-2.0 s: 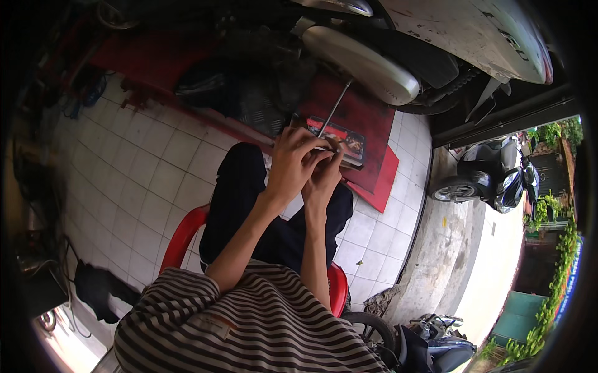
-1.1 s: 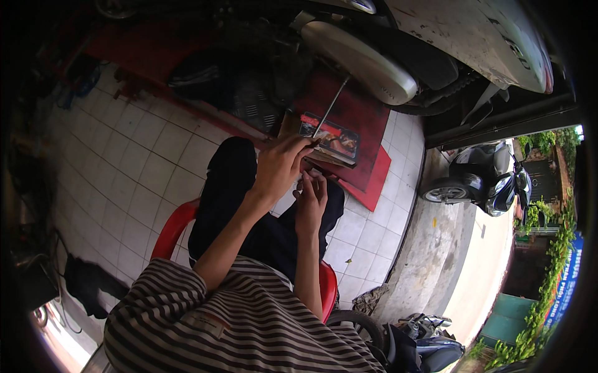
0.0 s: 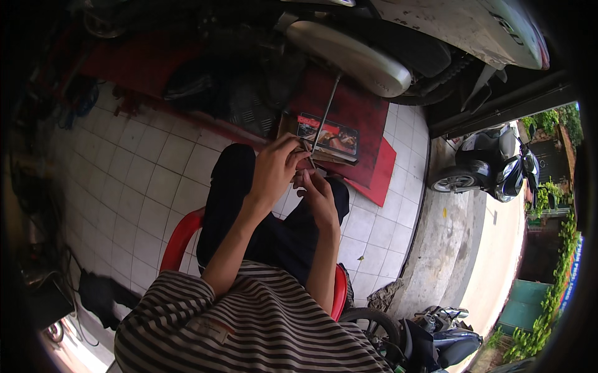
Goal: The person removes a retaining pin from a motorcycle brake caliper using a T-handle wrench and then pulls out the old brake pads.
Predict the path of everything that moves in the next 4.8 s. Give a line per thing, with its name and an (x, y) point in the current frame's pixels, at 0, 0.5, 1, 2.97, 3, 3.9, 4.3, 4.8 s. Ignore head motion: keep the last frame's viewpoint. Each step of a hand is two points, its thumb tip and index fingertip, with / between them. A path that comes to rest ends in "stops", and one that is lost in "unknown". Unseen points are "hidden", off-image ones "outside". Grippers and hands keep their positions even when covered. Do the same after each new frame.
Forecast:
T-handle socket wrench: (324, 117) (330, 117) (331, 121) (338, 123) (336, 122) (322, 117) (324, 119) (329, 121)
left hand: (303, 151)/(304, 145) (315, 161)/(317, 153) (293, 160)/(293, 155) (311, 167)/(315, 164) (309, 165)/(313, 162) (297, 145)/(288, 132) (302, 152)/(293, 143) (324, 159)/(315, 139)
right hand: (306, 171)/(297, 171) (329, 154)/(331, 153) (366, 163)/(358, 161) (355, 156)/(346, 135) (356, 157)/(346, 136) (306, 150)/(299, 149) (310, 160)/(304, 152) (313, 169)/(320, 161)

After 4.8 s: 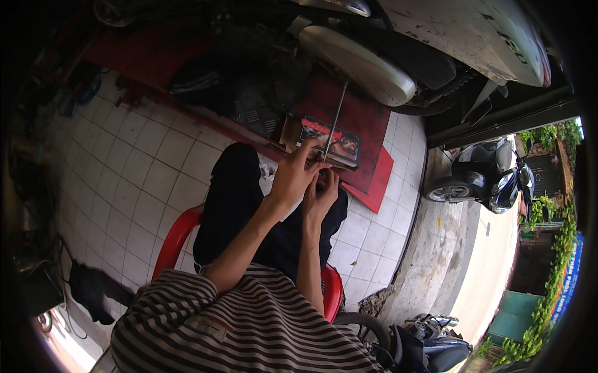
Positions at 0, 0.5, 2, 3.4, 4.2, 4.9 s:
T-handle socket wrench: (334, 125) (336, 127) (331, 123) (333, 125) (325, 118) (321, 127)
left hand: (327, 162)/(320, 142) (309, 156)/(307, 153) (323, 164)/(322, 158) (322, 158)/(310, 156) (320, 168)/(312, 161) (289, 162)/(280, 149)
right hand: (314, 172)/(322, 164) (335, 161)/(316, 150) (309, 176)/(320, 169) (306, 175)/(324, 176) (309, 172)/(312, 161) (331, 170)/(328, 162)

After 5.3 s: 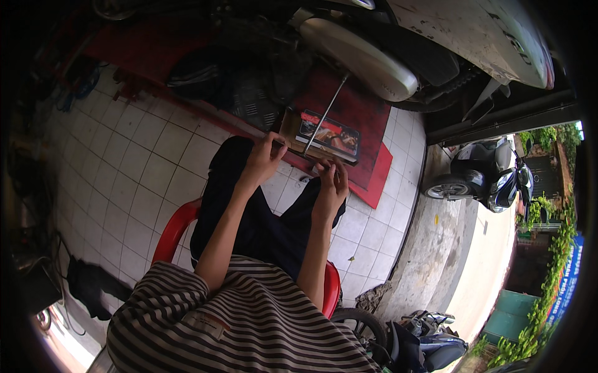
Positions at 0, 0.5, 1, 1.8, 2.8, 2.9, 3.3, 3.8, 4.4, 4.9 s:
T-handle socket wrench: (322, 120) (326, 121) (324, 116) (335, 122) (339, 122) (336, 121) (331, 118) (343, 173) (317, 197) (346, 184)
left hand: (285, 148)/(280, 140) (295, 144)/(293, 145) (310, 150)/(306, 140) (284, 129)/(280, 128) (311, 155)/(314, 148) (308, 154)/(310, 148) (300, 151)/(303, 146) (294, 156)/(292, 152) (299, 168)/(303, 146) (299, 158)/(303, 144)
right hand: (333, 166)/(332, 156) (311, 163)/(339, 153) (303, 160)/(308, 154) (324, 160)/(317, 153) (344, 162)/(330, 163) (348, 164)/(338, 156) (332, 151)/(323, 150) (349, 193)/(337, 201) (323, 231)/(312, 238) (350, 219)/(336, 225)

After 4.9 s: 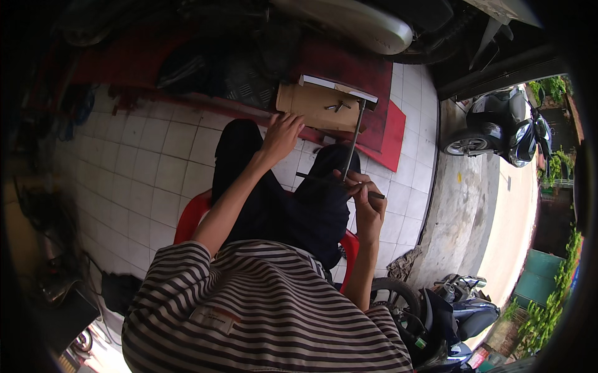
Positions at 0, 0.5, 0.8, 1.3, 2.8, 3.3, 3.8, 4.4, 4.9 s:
T-handle socket wrench: (352, 147) (342, 160) (338, 162) (353, 171) (287, 202) (308, 195) (302, 193) (272, 190) (240, 201)
small metal bolt: hidden hidden hidden (253, 121) (192, 152) (212, 144) (211, 146) (181, 137) (196, 100)
left hand: (303, 129)/(304, 114) (331, 108)/(326, 97) (316, 116)/(313, 113) (259, 122)/(265, 125) (198, 152)/(206, 147) (214, 150)/(217, 147) (219, 154)/(219, 149) (190, 148)/(201, 155) (221, 152)/(209, 127)
right hand: (363, 185)/(349, 193) (349, 195)/(338, 203) (355, 198)/(341, 196) (401, 224)/(387, 223) (374, 223)/(361, 225) (393, 217)/(377, 220) (391, 221)/(381, 215) (328, 208)/(325, 200) (257, 262)/(251, 254)

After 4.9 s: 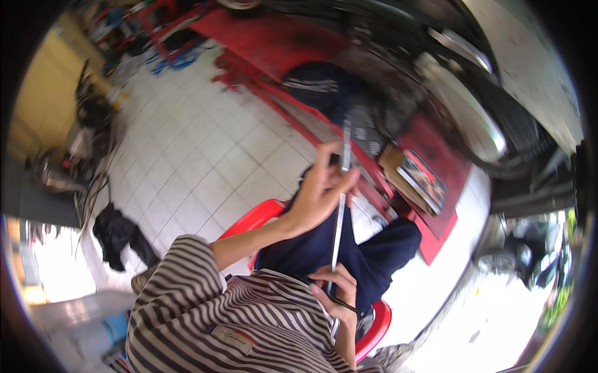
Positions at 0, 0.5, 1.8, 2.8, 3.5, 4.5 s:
T-handle socket wrench: (339, 224) (335, 225) (401, 222) (446, 195) (450, 193) (451, 188)
small metal bolt: (348, 119) (364, 153) (442, 162) (477, 163) (480, 164) hidden
left hand: (354, 173)/(347, 147) (354, 187)/(352, 164) (428, 184)/(426, 166) (465, 169)/(462, 159) (468, 166)/(465, 159) (468, 161)/(463, 158)
right hand: (311, 286)/(313, 276) (291, 291)/(288, 277) (371, 250)/(387, 238) (435, 213)/(444, 204) (441, 213)/(451, 205) (442, 213)/(453, 199)

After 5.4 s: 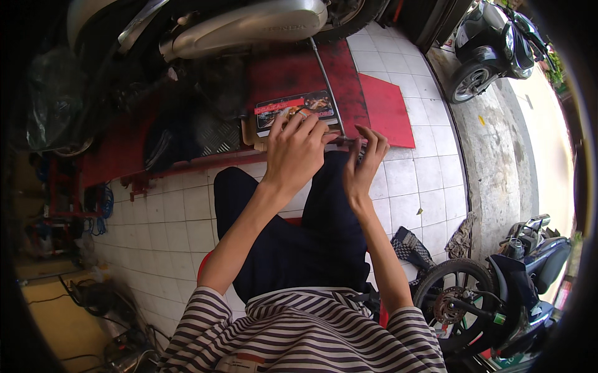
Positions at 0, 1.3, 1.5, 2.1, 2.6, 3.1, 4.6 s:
left hand: (330, 135)/(322, 132) (334, 118)/(338, 122) (333, 115)/(334, 121) (338, 109)/(340, 118) (338, 107)/(339, 118) (335, 115)/(338, 119) (334, 101)/(339, 108)
right hand: (346, 139)/(362, 125) (329, 150)/(339, 133) (306, 156)/(315, 137) (344, 145)/(362, 125) (334, 138)/(330, 163) (348, 139)/(350, 115) (334, 143)/(338, 137)

